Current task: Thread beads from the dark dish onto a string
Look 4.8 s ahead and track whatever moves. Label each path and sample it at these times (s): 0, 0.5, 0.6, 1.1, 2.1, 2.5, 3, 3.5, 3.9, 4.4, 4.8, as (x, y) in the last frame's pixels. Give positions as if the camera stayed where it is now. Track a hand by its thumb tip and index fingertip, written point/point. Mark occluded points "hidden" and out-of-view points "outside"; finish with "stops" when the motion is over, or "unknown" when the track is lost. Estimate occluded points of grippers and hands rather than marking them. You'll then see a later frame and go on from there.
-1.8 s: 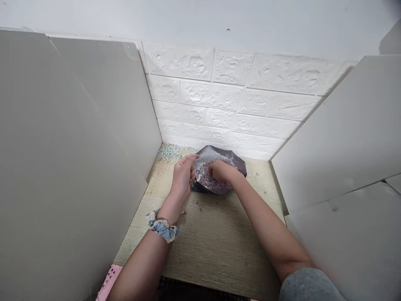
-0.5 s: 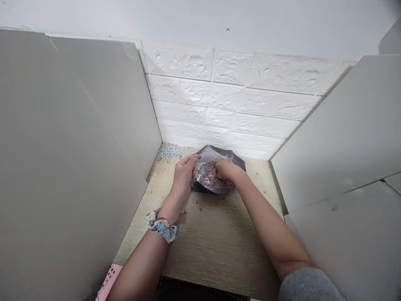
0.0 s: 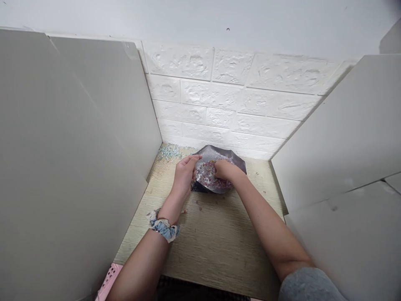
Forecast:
thin clear beading string: (199, 158) (199, 158) (199, 158) (205, 161) (205, 161) (205, 160) (205, 159) (204, 160) (201, 156) (189, 153) (190, 153)
left hand: (199, 157)/(201, 159) (199, 157)/(201, 159) (200, 157)/(201, 159) (206, 159)/(207, 164) (207, 160)/(207, 165) (207, 159)/(207, 164) (207, 158)/(206, 165) (205, 158)/(206, 164) (199, 154)/(203, 159) (187, 149)/(190, 151) (189, 152)/(192, 154)
right hand: (218, 174)/(216, 173) (218, 171)/(212, 171) (217, 172)/(212, 172) (210, 157)/(210, 156) (209, 157)/(208, 156) (209, 157)/(208, 156) (207, 160)/(206, 158) (205, 161)/(208, 160) (203, 151)/(201, 153) (202, 172)/(198, 176) (199, 167)/(197, 171)

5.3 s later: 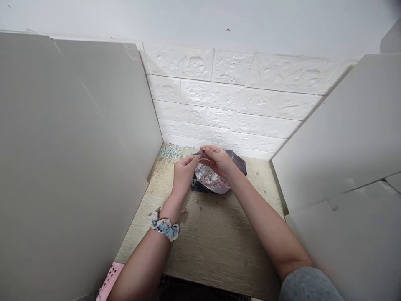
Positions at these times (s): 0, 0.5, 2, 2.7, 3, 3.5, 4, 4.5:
thin clear beading string: (200, 155) (199, 155) (201, 156) (200, 152) (201, 152) (204, 152) (207, 159) (207, 160)
left hand: (202, 155)/(203, 156) (201, 155)/(203, 159) (203, 156)/(202, 164) (200, 153)/(203, 158) (204, 155)/(207, 160) (206, 156)/(213, 155) (207, 159)/(210, 161) (208, 160)/(211, 159)
right hand: (204, 149)/(201, 150) (201, 152)/(199, 153) (201, 155)/(204, 157) (201, 154)/(197, 156) (203, 153)/(200, 156) (207, 150)/(205, 154) (212, 160)/(209, 163) (218, 169)/(214, 172)

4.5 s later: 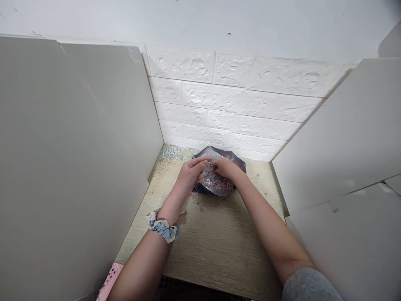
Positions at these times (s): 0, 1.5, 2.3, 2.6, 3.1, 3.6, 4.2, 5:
right hand: (219, 171)/(214, 174) (217, 172)/(213, 174) (216, 172)/(212, 175) (216, 172)/(211, 175) (204, 160)/(205, 164) (204, 152)/(204, 157) stops

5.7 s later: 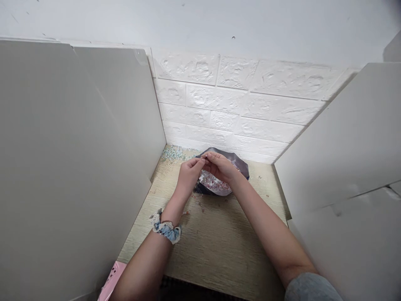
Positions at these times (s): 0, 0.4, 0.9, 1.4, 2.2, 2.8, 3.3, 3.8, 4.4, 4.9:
thin clear beading string: (205, 160) (205, 159) (204, 159) (204, 160) (203, 160) (203, 160) (205, 160) (204, 156) (223, 150) (241, 154)
right hand: (205, 155)/(204, 158) (205, 155)/(204, 158) (205, 155)/(204, 159) (205, 156)/(204, 159) (204, 156)/(204, 158) (203, 158)/(202, 161) (206, 158)/(207, 164) (206, 154)/(205, 160) (246, 124)/(244, 131) (290, 121)/(288, 124)

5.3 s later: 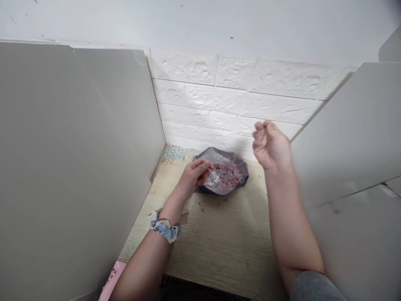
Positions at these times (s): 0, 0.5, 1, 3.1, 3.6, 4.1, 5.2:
thin clear beading string: (237, 156) (209, 169) (229, 152) (279, 177) (269, 190) (235, 184) (255, 157)
left hand: (212, 162)/(211, 170) (209, 160)/(208, 168) (208, 161)/(213, 172) (226, 195)/(228, 204) (229, 194)/(233, 194) (225, 184)/(219, 189) (211, 171)/(207, 178)
right hand: (265, 118)/(265, 126) (209, 170)/(216, 176) (248, 128)/(242, 144) unknown

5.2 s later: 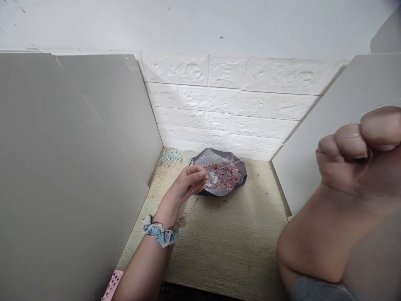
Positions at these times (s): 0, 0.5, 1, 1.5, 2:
thin clear beading string: (251, 157) (250, 156) (198, 185) (195, 180) (200, 174)
left hand: (207, 174)/(204, 180) (202, 171)/(200, 178) (188, 160)/(196, 175) (190, 156)/(198, 164) (193, 155)/(206, 164)

